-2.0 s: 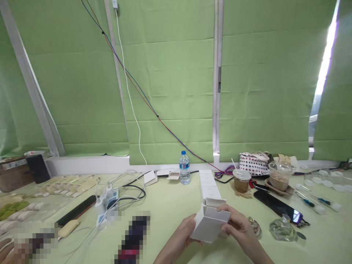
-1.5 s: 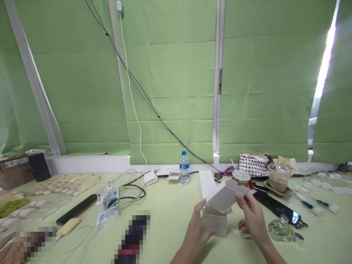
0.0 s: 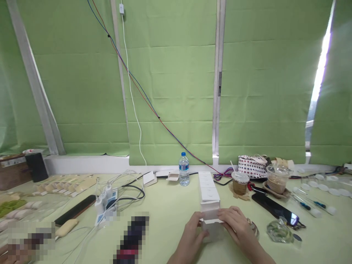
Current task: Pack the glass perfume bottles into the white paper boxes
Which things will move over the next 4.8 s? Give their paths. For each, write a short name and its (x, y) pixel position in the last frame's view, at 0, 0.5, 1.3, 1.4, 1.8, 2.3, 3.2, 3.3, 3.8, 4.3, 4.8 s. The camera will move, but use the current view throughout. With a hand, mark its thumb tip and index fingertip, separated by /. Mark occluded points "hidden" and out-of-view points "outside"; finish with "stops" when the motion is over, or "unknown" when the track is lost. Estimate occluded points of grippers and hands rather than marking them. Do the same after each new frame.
round glass perfume bottle with pink contents: (252, 228) (252, 228) (252, 228) (252, 228) (252, 228) (252, 228) (252, 228) (252, 228) (252, 228) (247, 229) (243, 230)
gold perfume cap: hidden hidden hidden hidden hidden (292, 212) outside (238, 254) (249, 258) stops
small gold spray nozzle: hidden hidden hidden hidden hidden hidden hidden outside (244, 244) (256, 222) (238, 208)
left hand: (206, 233)/(209, 221) (204, 232)/(209, 221) (199, 227)/(197, 209) (199, 231)/(197, 213) unknown
right hand: (223, 223)/(218, 222) (224, 221)/(219, 222) (286, 210)/(278, 203) (291, 213)/(282, 208) (285, 221)/(282, 219) (292, 212)/(292, 211) outside (239, 257)/(230, 251) outside/(227, 263) (257, 227)/(254, 225) (242, 203)/(239, 204)

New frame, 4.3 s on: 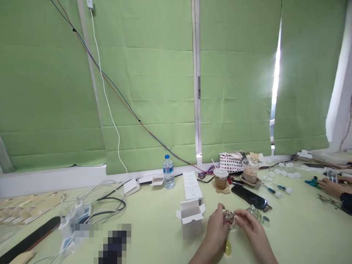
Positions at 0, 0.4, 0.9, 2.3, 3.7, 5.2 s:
round glass perfume bottle with pink contents: (223, 223) (219, 224) (222, 231) (223, 230) (192, 211) hidden
gold perfume cap: (228, 249) (228, 249) (228, 249) (228, 210) (198, 201) hidden
small gold spray nozzle: (234, 214) (219, 204) (219, 210) hidden hidden hidden
right hand: (235, 218)/(233, 218) (222, 199)/(220, 200) (220, 205)/(219, 208) (233, 207)/(227, 198) (203, 208)/(198, 195) (201, 212)/(199, 214)

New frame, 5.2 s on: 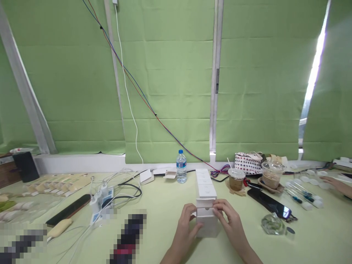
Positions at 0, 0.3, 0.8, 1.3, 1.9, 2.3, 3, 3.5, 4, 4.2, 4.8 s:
right hand: (216, 208)/(213, 210) (215, 209)/(211, 211) (222, 204)/(220, 200) (215, 207)/(211, 203) (215, 208)/(212, 200) (213, 206)/(209, 204) (213, 206)/(207, 206) (211, 209)/(204, 209) (211, 211)/(204, 209) (211, 213)/(204, 209) (213, 216)/(204, 212)

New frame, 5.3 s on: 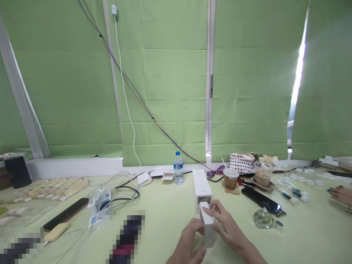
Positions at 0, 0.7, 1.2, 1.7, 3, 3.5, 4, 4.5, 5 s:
white perfume box with red flower picture: (207, 225) (209, 224) (207, 215) (204, 208) stops
white perfume box with green flower picture: (168, 176) (168, 176) (168, 176) (168, 176) (167, 177) (170, 186) (175, 201) (190, 223) (194, 225)
flat white cardboard sheet: (157, 174) (157, 174) (157, 174) (157, 174) (159, 170) (159, 178) (159, 190) (169, 217) (169, 232)
left hand: (205, 249)/(207, 229) (203, 234)/(203, 213) (196, 230)/(192, 198) (204, 221)/(196, 194) (163, 172)/(161, 172) unknown
right hand: (210, 223)/(202, 211) (216, 219)/(205, 214) (218, 222)/(209, 205) (213, 215)/(208, 195) unknown

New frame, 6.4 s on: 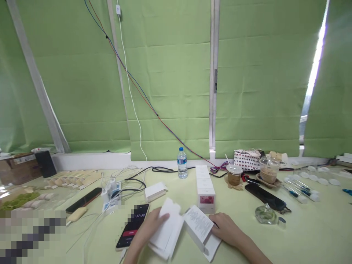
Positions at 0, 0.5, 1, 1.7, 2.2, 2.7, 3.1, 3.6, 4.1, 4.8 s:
white perfume box with green flower picture: (199, 225) (197, 225) (198, 225) (198, 225) (199, 229) (200, 232) (200, 228) (206, 225) (208, 218) (203, 226)
flat white cardboard sheet: (167, 228) (163, 197) (164, 185) (164, 172) stops
folded white cardboard insert: (156, 191) (156, 191) (156, 191) (162, 193) (177, 204) (175, 193) stops
left hand: (168, 215)/(167, 214) (162, 194)/(164, 192) unknown
right hand: (213, 224)/(211, 231) (213, 222)/(211, 229) (213, 223)/(210, 229) (213, 224)/(211, 230) (213, 223)/(212, 231) (212, 222)/(210, 226) (212, 219)/(208, 224) (212, 211)/(211, 218) (204, 219)/(199, 217) (213, 208)/(214, 201)

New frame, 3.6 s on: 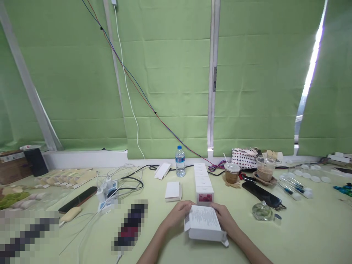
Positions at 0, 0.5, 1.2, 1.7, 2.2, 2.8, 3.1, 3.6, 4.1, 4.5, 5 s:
white perfume box with green flower picture: (205, 223) (207, 216) (201, 225) (203, 223) (206, 231) (206, 232) (206, 233) (208, 234) (209, 235) stops
left hand: (192, 204)/(199, 209) (201, 215)/(199, 199) (200, 212)/(189, 200) (201, 215)/(197, 198) (204, 222)/(202, 203) (203, 225)/(200, 205) (203, 223)/(200, 206) (205, 225)/(202, 208) (205, 226)/(202, 209) (206, 228)/(203, 210) (206, 226)/(202, 209)
right hand: (210, 209)/(209, 216) (202, 217)/(197, 215) (212, 207)/(212, 199) (215, 203)/(213, 198) (212, 203)/(205, 203) (211, 202)/(204, 204) (211, 203)/(204, 205) (210, 204)/(206, 208) (210, 203)/(205, 207) (209, 204)/(208, 211) (209, 205)/(208, 213)

